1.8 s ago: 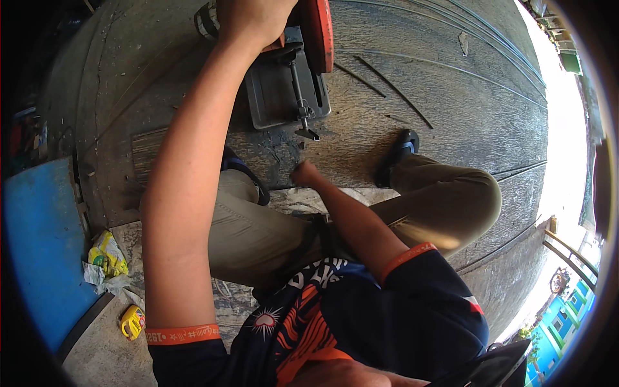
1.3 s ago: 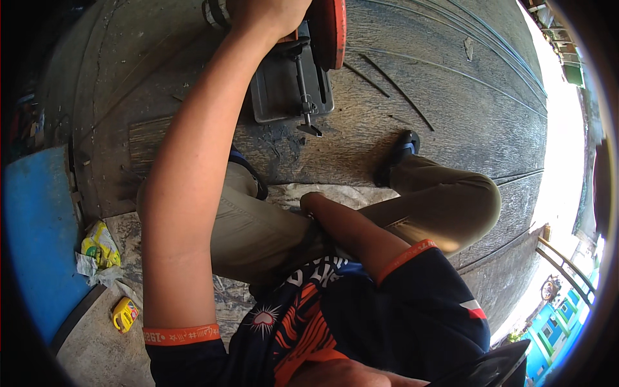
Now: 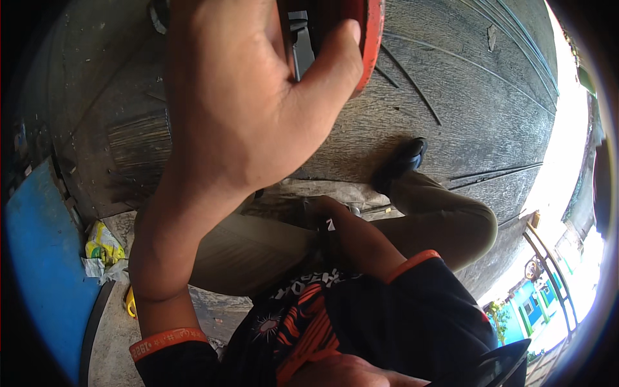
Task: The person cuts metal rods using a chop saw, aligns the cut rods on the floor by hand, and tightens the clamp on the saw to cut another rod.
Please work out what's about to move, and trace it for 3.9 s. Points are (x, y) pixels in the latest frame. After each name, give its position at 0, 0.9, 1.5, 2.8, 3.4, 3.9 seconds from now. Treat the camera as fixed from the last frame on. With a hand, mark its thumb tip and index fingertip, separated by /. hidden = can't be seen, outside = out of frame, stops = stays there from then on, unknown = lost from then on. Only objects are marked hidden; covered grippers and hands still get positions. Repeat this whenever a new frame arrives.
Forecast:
red chop saw: (324, 34) (329, 44) (310, 19) (333, 16) (325, 17) outside
metal vise clamp screw handle: (319, 125) (319, 125) (323, 138) (330, 131) (320, 133) (320, 133)
left hand: (328, 22)/outside outside (310, 2)/outside (327, 11)/outside (312, 8)/outside outside
right hand: (305, 218)/(309, 220) (326, 149)/(325, 154) (312, 138)/(316, 133) (335, 126)/(332, 123) (299, 149)/(304, 134) (368, 87)/(368, 81)

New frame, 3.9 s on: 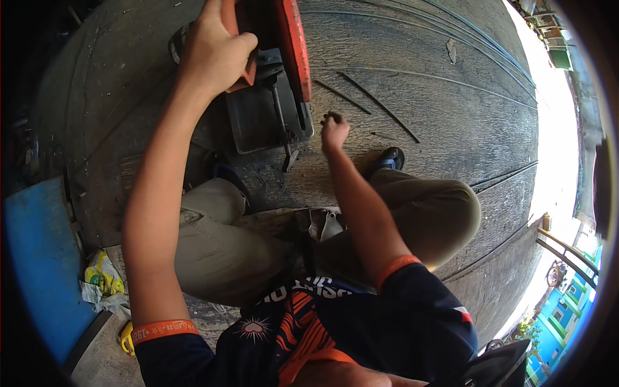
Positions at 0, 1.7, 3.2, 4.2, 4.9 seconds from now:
red chop saw: (269, 50) (205, 60) (205, 60) (268, 38) (272, 33)
long steel rod: (435, 77) (406, 72) stops
short steel rod offcut: hidden hidden hidden (287, 81) (270, 74)
left hand: (230, 39)/outside (350, 66)/(355, 70) (254, 55)/(243, 54) (209, 14)/outside (223, 34)/(196, 9)
right hand: (321, 119)/(321, 115) (387, 72)/(391, 79) (344, 97)/(344, 92) (310, 73)/(306, 78) (292, 64)/(289, 68)

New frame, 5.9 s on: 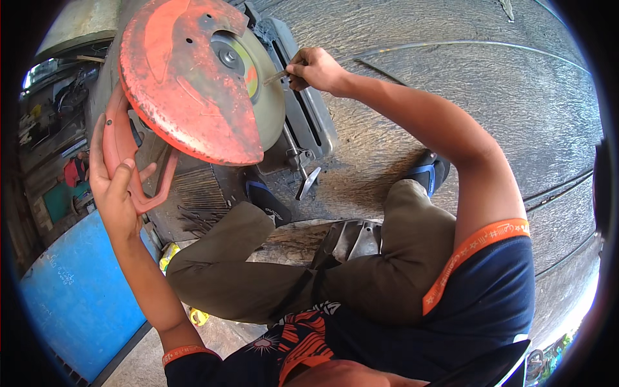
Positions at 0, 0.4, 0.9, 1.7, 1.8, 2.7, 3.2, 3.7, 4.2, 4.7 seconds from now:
red chop saw: (196, 87) (185, 90) stops
long steel rod: (455, 43) (455, 43) (455, 43) (455, 43) (455, 43) (438, 43) (426, 43) (448, 41) (439, 46) (435, 47)
short steel rod offcut: (279, 75) (276, 72) (276, 72) (357, 100) stops
left hand: (126, 160)/(106, 119) (107, 143)/(96, 103) (103, 140)/(95, 100) (66, 192)/(60, 180) (195, 241)/(203, 235) (343, 56)/(355, 57) (311, 69)/(324, 66) (360, 49)/(371, 48) (347, 60)/(359, 59) (355, 61)/(365, 56)
right hand: (288, 67)/(289, 71) (285, 64)/(287, 67) (284, 63)/(288, 68) (381, 63)/(382, 69) (417, 60)/(416, 60) (449, 39)/(444, 39) (422, 41)/(419, 42) (446, 36)/(437, 36) (436, 43)/(429, 45) (437, 43)/(432, 45)

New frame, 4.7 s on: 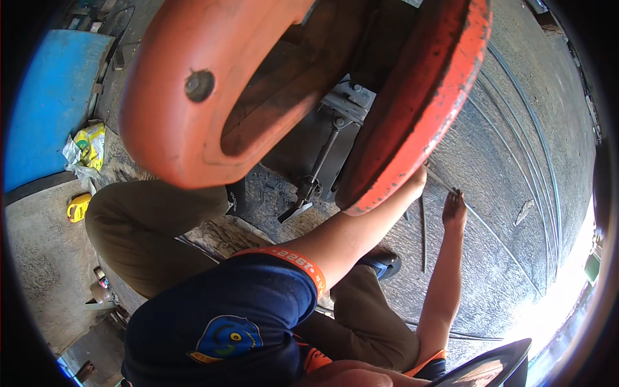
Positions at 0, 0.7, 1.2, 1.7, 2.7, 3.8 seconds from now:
red chop saw: (343, 92) (343, 92) (343, 92) (343, 92) (343, 92) (355, 100)
metal vise clamp screw handle: (295, 211) (295, 211) (295, 211) (295, 211) (295, 211) (308, 204)
long steel rod: (464, 203) (458, 197) (469, 204) (465, 201) (464, 197) (464, 280)
left hand: (407, 149)/(415, 153) (385, 136)/(395, 141) (383, 130)/(395, 138) (403, 147)/(415, 149) (388, 138)/(398, 143) (387, 109)/(405, 66)
right hand: (462, 193)/(457, 190) (445, 178)/(439, 174) (456, 186)/(452, 183) (458, 187)/(452, 184) (462, 189)/(455, 184) (311, 207)/(308, 201)

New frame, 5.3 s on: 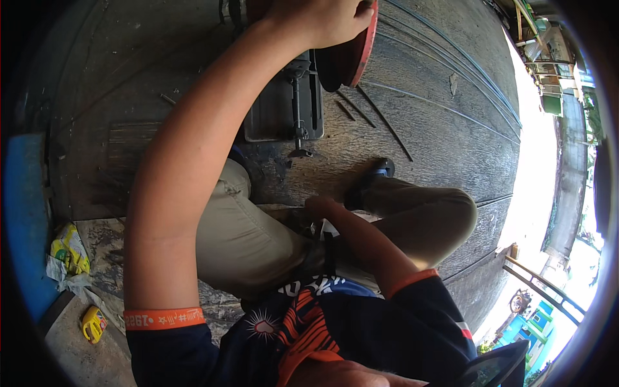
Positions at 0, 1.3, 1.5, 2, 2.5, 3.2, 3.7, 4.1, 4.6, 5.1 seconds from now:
red chop saw: (324, 48) (318, 53) (317, 54) (318, 52) (321, 54) (324, 51) (299, 26) (309, 20) (315, 29) (315, 32)
left hand: (372, 6)/outside (372, 5)/outside (370, 3)/outside (369, 3)/outside (371, 3)/outside (370, 2)/outside (370, 1)/outside outside outside (267, 152)/(264, 161)
right hand: (313, 212)/(312, 208) (295, 189)/(290, 173) (300, 169)/(307, 145) (299, 165)/(307, 147) (292, 160)/(293, 154) (293, 165)/(308, 148) (294, 147)/(295, 147) (300, 148)/(294, 148) (294, 150)/(296, 149) (297, 153)/(317, 141)

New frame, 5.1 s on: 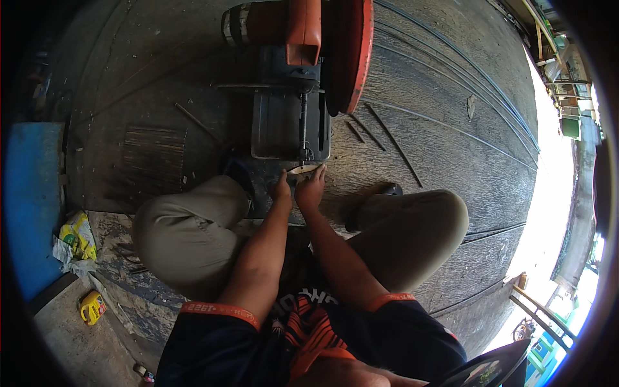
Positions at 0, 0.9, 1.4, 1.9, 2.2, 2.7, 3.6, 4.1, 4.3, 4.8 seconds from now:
metal vise clamp screw handle: (306, 169) (301, 170) (302, 171) (311, 173) (313, 169) (309, 173) (294, 157) (316, 165) (320, 166) (316, 169)
left hand: (276, 170)/(273, 178) (292, 168)/(293, 166) (283, 165)/(287, 170) (306, 168)/(311, 168) (302, 162)/(302, 160) (290, 169)/(298, 172) (300, 158)/(306, 154) (308, 161)/(314, 163) (312, 162)/(313, 167) (301, 164)/(310, 161)
right hand: (304, 173)/(325, 163) (307, 166)/(303, 166) (302, 177)/(312, 171) (301, 173)/(312, 174) (312, 165)/(315, 171) (299, 177)/(312, 171) (293, 163)/(304, 157) (297, 166)/(315, 164) (304, 167)/(315, 166) (312, 163)/(312, 169)

